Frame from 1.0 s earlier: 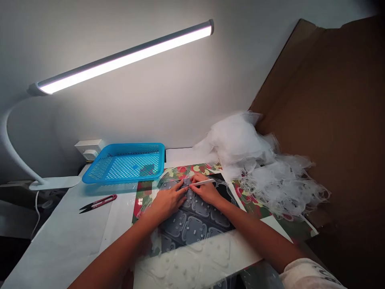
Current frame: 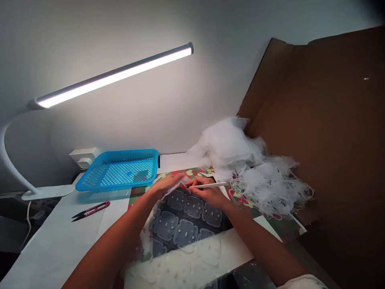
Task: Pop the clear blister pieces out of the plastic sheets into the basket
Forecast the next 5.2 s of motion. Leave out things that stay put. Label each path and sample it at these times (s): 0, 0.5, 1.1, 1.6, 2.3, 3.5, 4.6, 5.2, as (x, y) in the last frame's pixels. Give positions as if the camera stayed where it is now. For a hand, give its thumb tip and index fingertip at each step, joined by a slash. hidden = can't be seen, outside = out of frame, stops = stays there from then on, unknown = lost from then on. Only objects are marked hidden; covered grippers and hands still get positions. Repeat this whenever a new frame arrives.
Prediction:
white pen-shaped picking tool: (211, 185) (205, 173) (225, 171) (229, 179) (229, 205) (249, 195) (230, 180) (238, 194)
clear blister piece: (160, 209) (171, 201) (141, 164) (127, 173) stops
clear blister piece: (186, 182) (185, 191) (145, 160) (130, 170) stops
clear blister piece: (212, 214) (212, 214) (212, 214) (212, 214) (212, 214) (218, 188) (200, 201) (203, 199)
right hand: (192, 184)/(195, 188) (190, 180)/(198, 181) (207, 174)/(211, 177) (212, 178)/(217, 182) (211, 207)/(215, 210) (228, 188)/(232, 194) (213, 186)/(219, 189) (219, 200)/(223, 204)

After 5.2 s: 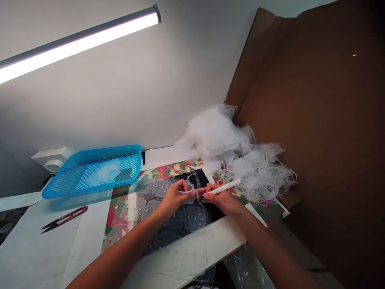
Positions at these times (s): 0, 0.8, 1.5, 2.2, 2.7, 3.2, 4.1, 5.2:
white pen-shaped picking tool: (224, 187) (222, 191) (236, 199) (230, 210) (201, 223) (186, 227) (148, 237) (115, 272)
red and black thread snips: (65, 219) (65, 219) (65, 219) (65, 219) (65, 219) (83, 221) (123, 224) (115, 235)
clear blister piece: (189, 195) (193, 210) (189, 200) (188, 199) (156, 209) (83, 243) (84, 242) (91, 246)
left hand: (197, 193)/(186, 193) (201, 216)/(196, 205) (200, 205)/(197, 199) (198, 200)/(189, 195) (169, 208)/(167, 209) (87, 230)/(84, 227) (91, 240)/(90, 240) (103, 240)/(97, 241)
right hand: (204, 195)/(210, 198) (206, 187)/(206, 191) (212, 189)/(212, 190) (215, 188)/(207, 192) (182, 204)/(181, 207) unknown

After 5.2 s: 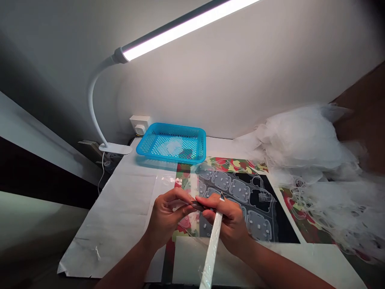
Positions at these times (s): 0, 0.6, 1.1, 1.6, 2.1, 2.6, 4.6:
white pen-shaped picking tool: (213, 243) (212, 243) (217, 242) (218, 241) (219, 242) (223, 240) hidden
red and black thread snips: (203, 207) (203, 207) (202, 207) (202, 208) (202, 209) (207, 204) (150, 188)
clear blister piece: (180, 206) (181, 206) (180, 206) (181, 206) (181, 206) (182, 206) (172, 156)
left hand: (195, 207)/(191, 206) (196, 207)/(191, 206) (196, 208)/(190, 207) (197, 210)/(191, 208) (198, 211)/(192, 209) (198, 212)/(191, 211) (181, 150)/(173, 146)
right hand: (205, 214)/(198, 200) (204, 214)/(197, 200) (206, 212)/(198, 200) (206, 212)/(198, 201) (207, 213)/(199, 203) (211, 208)/(203, 201) unknown

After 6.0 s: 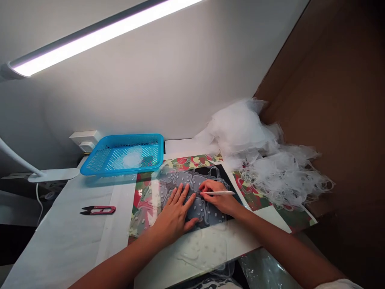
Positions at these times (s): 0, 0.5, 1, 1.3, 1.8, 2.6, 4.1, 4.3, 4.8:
white pen-shaped picking tool: (218, 193) (242, 170) (227, 165) (220, 167) (227, 163) (200, 191) (210, 166) (210, 167) (219, 171)
clear plastic blister sheet: (188, 209) (187, 208) (190, 212) (189, 212) (191, 209) (189, 214) stops
clear blister piece: (199, 185) (212, 172) (201, 186) (201, 187) (168, 194) (156, 207) (173, 195) (175, 195) (171, 189)
left hand: (196, 219)/(196, 195) (198, 209)/(196, 193) (202, 182)/(198, 182) (200, 183)/(199, 185) (172, 184)/(177, 179) (178, 199)/(182, 189) (192, 179)/(191, 183) (191, 180)/(188, 183) (185, 173)/(183, 176)
right hand: (200, 193)/(203, 197) (223, 166)/(228, 173) (208, 172)/(214, 175) (205, 173)/(213, 175) (209, 167)/(213, 171) (187, 187)/(190, 192) (193, 172)/(200, 176) (196, 171)/(203, 174) (200, 175)/(203, 179)

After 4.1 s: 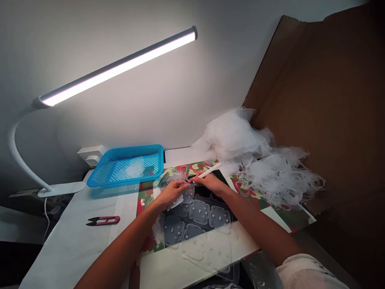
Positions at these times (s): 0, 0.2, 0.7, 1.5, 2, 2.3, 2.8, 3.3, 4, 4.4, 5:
white pen-shaped picking tool: (208, 172) (208, 173) (216, 176) (215, 177) (194, 177) (192, 167) (186, 183) (185, 190) (201, 167) (195, 169) (188, 151)
clear plastic blister sheet: (194, 220) (193, 219) (193, 217) (193, 217) (193, 217) (193, 216) (189, 218) (191, 218) (194, 218) (195, 219) (191, 210)
clear blister piece: (174, 201) (176, 202) (173, 196) (171, 191) (129, 171) (129, 171) (129, 171) (129, 171) (129, 171) (129, 171) hidden
clear blister piece: (187, 193) (188, 192) (185, 188) (181, 181) (132, 167) (132, 167) (132, 167) (132, 167) (132, 167) (132, 167) hidden
clear blister piece: hidden hidden hidden hidden (171, 184) (171, 184) (171, 184) (170, 176) (175, 191) (174, 191) (140, 162)
left hand: (191, 185)/(191, 189) (191, 185)/(188, 189) (185, 179)/(183, 182) (177, 170)/(177, 173) (162, 184)/(164, 182) (182, 213)/(178, 195) (177, 205)/(174, 192) (176, 205)/(173, 193) (181, 185)/(180, 187) (178, 186)/(174, 193) (142, 153)/(141, 154)
right hand: (192, 178)/(199, 181) (195, 177)/(201, 180) (199, 180)/(202, 184) (198, 183)/(202, 185) (179, 180)/(184, 183) (178, 175)/(182, 177) (173, 187)/(177, 190) (180, 179)/(180, 183) (182, 176)/(189, 179) (180, 176)/(188, 178) (176, 155)/(181, 157)

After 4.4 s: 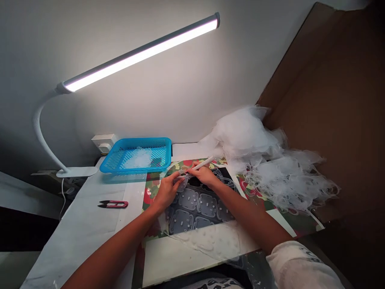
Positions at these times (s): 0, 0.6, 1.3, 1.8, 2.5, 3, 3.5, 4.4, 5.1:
white pen-shaped picking tool: (202, 164) (195, 146) (242, 195) (238, 200) (267, 186) (249, 176) (244, 174) (220, 192) (250, 175)
clear plastic blister sheet: (199, 212) (194, 204) (191, 198) (191, 198) (192, 194) (195, 194) (194, 194) (194, 196) (194, 193)
clear blister piece: (180, 183) (149, 153) (141, 157) stops
clear blister piece: hidden (217, 188) (217, 188) (217, 188) (232, 180) (222, 188) (222, 186) hidden hidden
clear blister piece: hidden (202, 183) (202, 183) (202, 183) (202, 183) (202, 183) (202, 183) (202, 183) (219, 175)
left hand: (184, 179)/(180, 185) (152, 144)/(150, 145) (211, 218)/(217, 201) (209, 218)/(216, 204) (212, 204)/(214, 196) (225, 189)/(222, 189) (224, 186)/(222, 191) (196, 208)/(201, 195) (200, 198)/(199, 194)
right hand: (187, 170)/(194, 172) (184, 149)/(188, 152) (223, 194)/(226, 198) (220, 198)/(225, 202) (246, 178)/(250, 185) (230, 179)/(234, 184) (229, 176)/(234, 181) (206, 191)/(210, 195) (230, 172)/(233, 178)

